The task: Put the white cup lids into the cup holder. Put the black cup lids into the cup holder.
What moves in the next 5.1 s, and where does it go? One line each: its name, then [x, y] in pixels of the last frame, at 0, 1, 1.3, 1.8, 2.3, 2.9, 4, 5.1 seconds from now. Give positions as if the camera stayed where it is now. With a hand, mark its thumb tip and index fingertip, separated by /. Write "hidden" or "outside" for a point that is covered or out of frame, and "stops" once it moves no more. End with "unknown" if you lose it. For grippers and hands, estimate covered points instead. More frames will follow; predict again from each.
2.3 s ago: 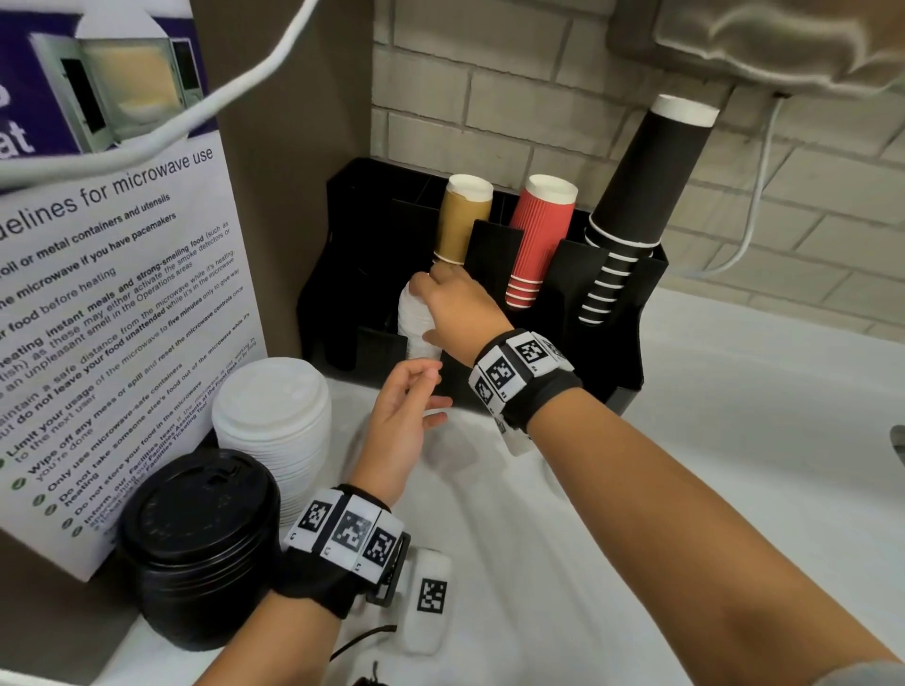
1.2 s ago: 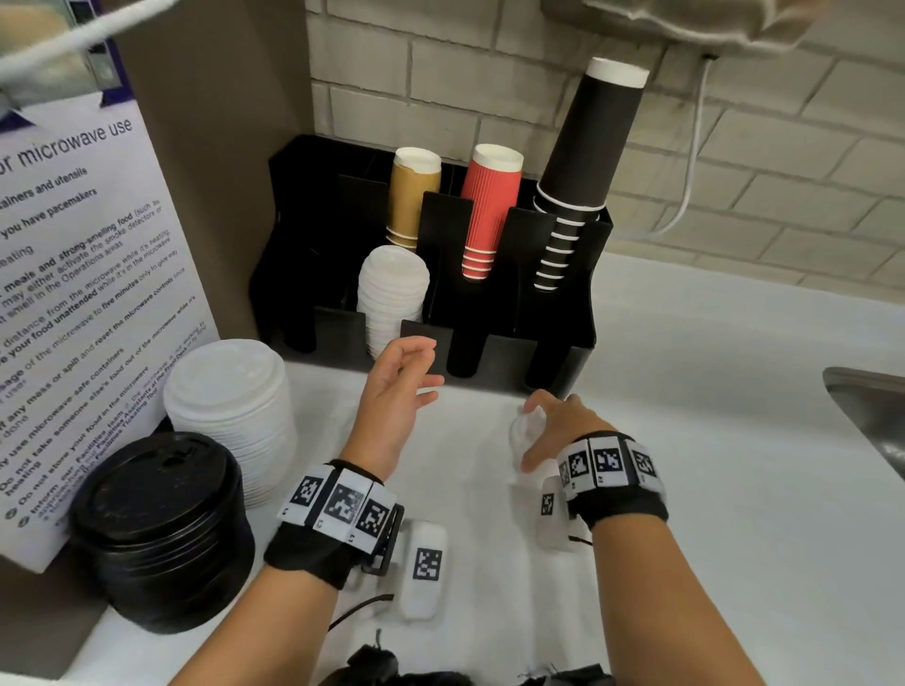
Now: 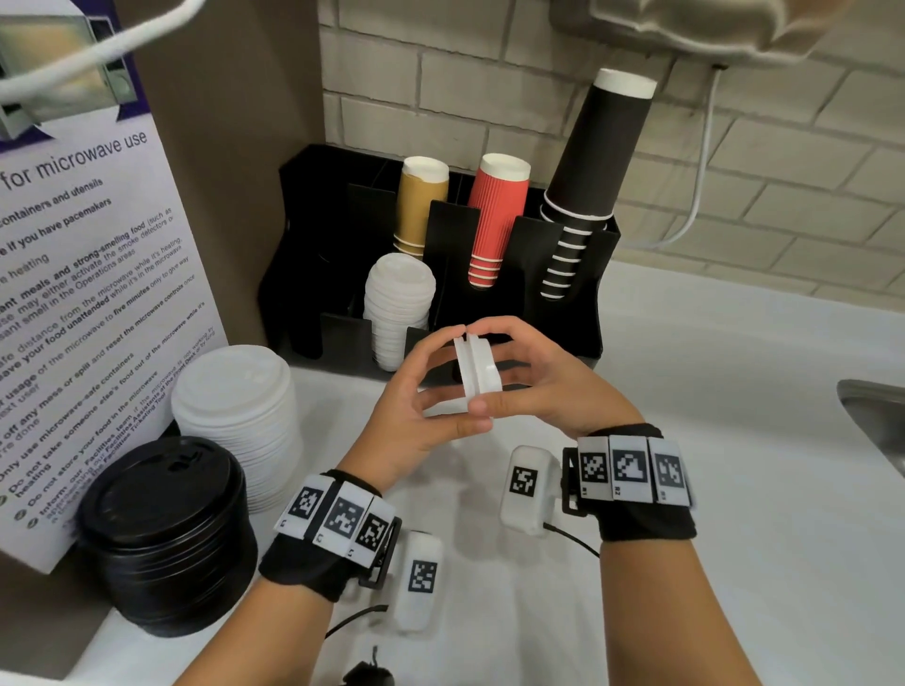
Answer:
small bunch of white lids: [478, 371] [407, 256] [392, 275] [379, 281] [396, 269] stops
large stack of black lids: [167, 535] [167, 535] [167, 535] [167, 535] [197, 525] [237, 513] [398, 405] [335, 409]
left hand: [495, 421]/[470, 328] [421, 360]/[415, 337] [421, 361]/[418, 340] [459, 376]/[464, 376] [319, 433]/[283, 394] [251, 549]/[193, 508] [417, 418]/[416, 348] [324, 312]/[316, 293]
right hand: [468, 406]/[465, 333] [399, 278]/[400, 239] [395, 314]/[386, 256] [405, 312]/[376, 267] [351, 471]/[339, 443] [306, 591]/[277, 553] [393, 453]/[394, 378] [361, 396]/[336, 330]

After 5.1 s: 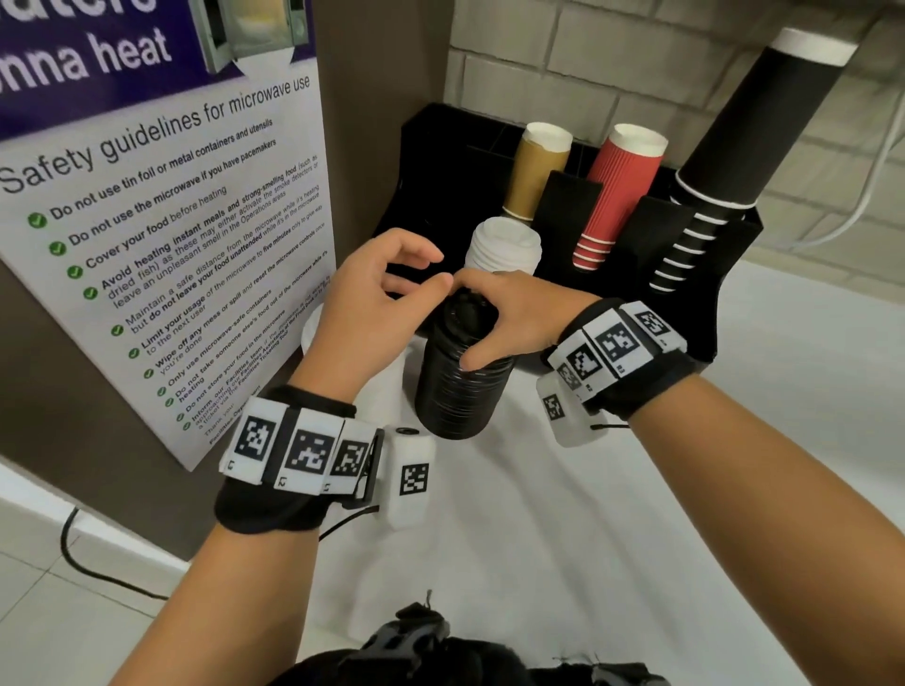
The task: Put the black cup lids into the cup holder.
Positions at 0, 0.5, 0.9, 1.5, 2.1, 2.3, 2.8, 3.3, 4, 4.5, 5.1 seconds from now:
small bunch of black lids: [465, 317] [514, 265] [586, 241] hidden hidden hidden hidden hidden hidden hidden hidden
small bunch of black lids: hidden hidden hidden hidden hidden hidden [477, 320] [526, 288] [567, 274] [558, 331] [558, 348]
left hand: [445, 273]/[442, 253] [529, 334]/[491, 205] [545, 302]/[513, 196] [491, 277]/[492, 233] [471, 262]/[469, 227] [468, 262]/[465, 228] [466, 266]/[461, 229] [543, 333]/[513, 226] [540, 323]/[512, 219] [493, 268]/[490, 232] [484, 267]/[479, 234]
right hand: [461, 362]/[442, 293] [514, 290]/[497, 221] [574, 259]/[585, 194] [559, 358]/[559, 306] [498, 296]/[520, 276] [451, 373]/[476, 306] [460, 353]/[483, 291] [528, 287]/[525, 229] [552, 289]/[573, 232] [561, 349]/[564, 289] [558, 314]/[554, 285]

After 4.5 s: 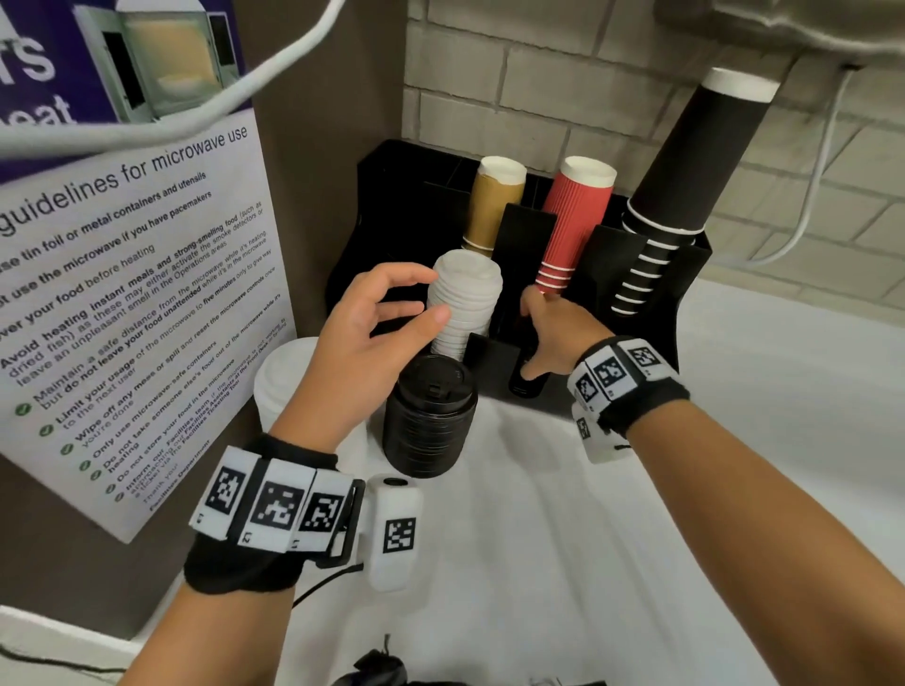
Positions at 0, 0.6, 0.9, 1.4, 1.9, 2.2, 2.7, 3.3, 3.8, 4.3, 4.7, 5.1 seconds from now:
small bunch of black lids: hidden hidden hidden [420, 382] [443, 359] [491, 326] [496, 327] [497, 324] [549, 299] [532, 332] [521, 360] hidden
left hand: [443, 310]/[439, 273] [433, 312]/[428, 276] [427, 312]/[426, 278] [421, 313]/[423, 277] [425, 301]/[423, 264] [497, 388]/[472, 253] [499, 378]/[488, 266] [513, 384]/[496, 269] [462, 313]/[460, 275] [466, 323]/[468, 289] [467, 324]/[464, 288] [448, 314]/[451, 276]
right hand: [527, 378]/[528, 317] [522, 343]/[517, 314] [408, 410]/[434, 353] [407, 425]/[419, 352] [429, 386]/[445, 320] [490, 337]/[505, 273] [501, 330]/[499, 266] [493, 358]/[501, 284] [526, 322]/[551, 265] [529, 369]/[524, 300] [525, 390]/[517, 323] [501, 338]/[502, 304]

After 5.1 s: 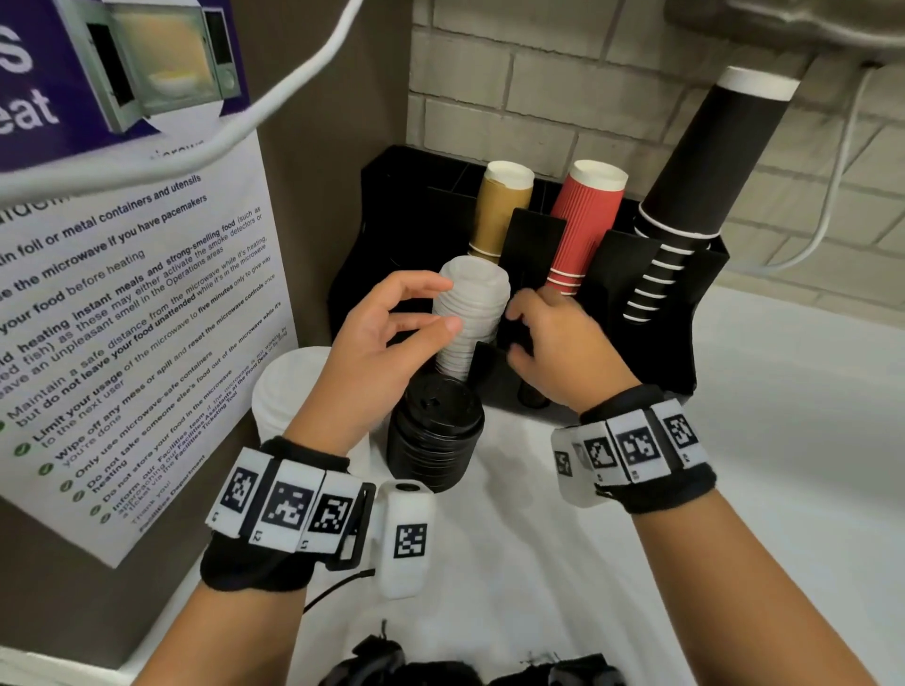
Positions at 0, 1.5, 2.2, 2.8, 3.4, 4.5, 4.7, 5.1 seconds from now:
small bunch of black lids: hidden [466, 317] [488, 317] [535, 338] [540, 347] [540, 347] hidden hidden
left hand: [456, 322]/[458, 282] [494, 382]/[464, 271] [515, 396]/[475, 260] [448, 309]/[421, 242] [442, 312]/[422, 244] [435, 312]/[421, 260] [498, 398]/[474, 269] [507, 409]/[488, 292]
right hand: [510, 346]/[511, 311] [470, 340]/[464, 274] [481, 356]/[482, 283] [540, 381]/[521, 310] [543, 388]/[532, 318] [438, 413]/[433, 323] [467, 379]/[471, 290] [495, 383]/[492, 302]

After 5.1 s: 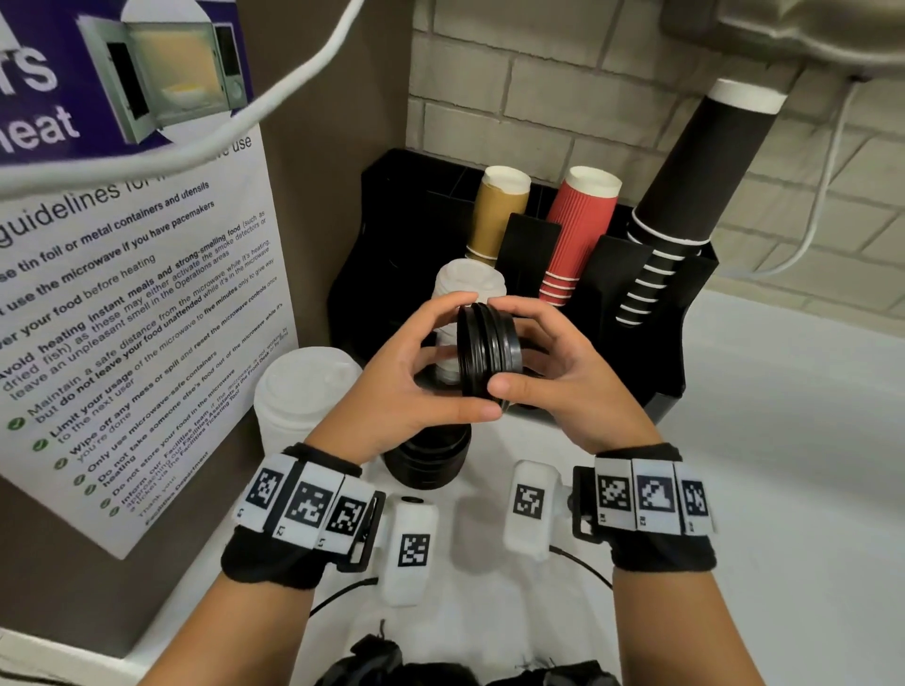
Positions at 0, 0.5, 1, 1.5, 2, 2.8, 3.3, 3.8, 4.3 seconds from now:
small bunch of black lids: hidden hidden [571, 275] [523, 331] [527, 332] [527, 332] [527, 332] hidden hidden
left hand: [500, 410]/[484, 297] [511, 412]/[495, 294] [459, 308]/[448, 265] [442, 300]/[451, 277] [444, 302]/[453, 281] [437, 298]/[447, 277] [481, 346]/[475, 279] [497, 389]/[489, 280] [501, 395]/[487, 283]
right hand: [489, 385]/[487, 306] [483, 387]/[493, 310] [551, 308]/[588, 255] [535, 373]/[517, 308] [525, 382]/[516, 309] [409, 475]/[391, 384] [442, 389]/[453, 299] [480, 356]/[485, 288] [481, 369]/[492, 298]

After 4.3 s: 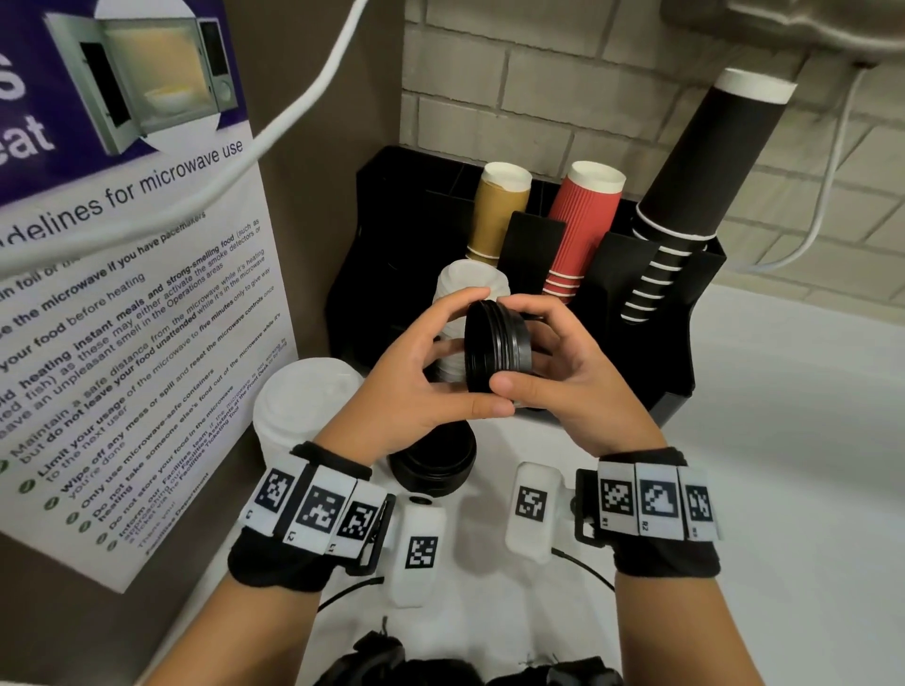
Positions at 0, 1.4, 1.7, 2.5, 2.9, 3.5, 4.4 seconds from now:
small bunch of black lids: hidden hidden hidden hidden [422, 436] [489, 352] [569, 301]
left hand: [514, 407]/[495, 288] [468, 313]/[466, 279] [465, 314]/[465, 281] [458, 310]/[458, 279] [447, 306]/[451, 273] [506, 418]/[493, 291] [459, 323]/[450, 276]
right hand: [492, 380]/[500, 303] [540, 368]/[533, 296] [532, 361]/[526, 299] [434, 460]/[412, 385] [418, 489]/[398, 407] [477, 389]/[479, 303] [556, 331]/[548, 273]

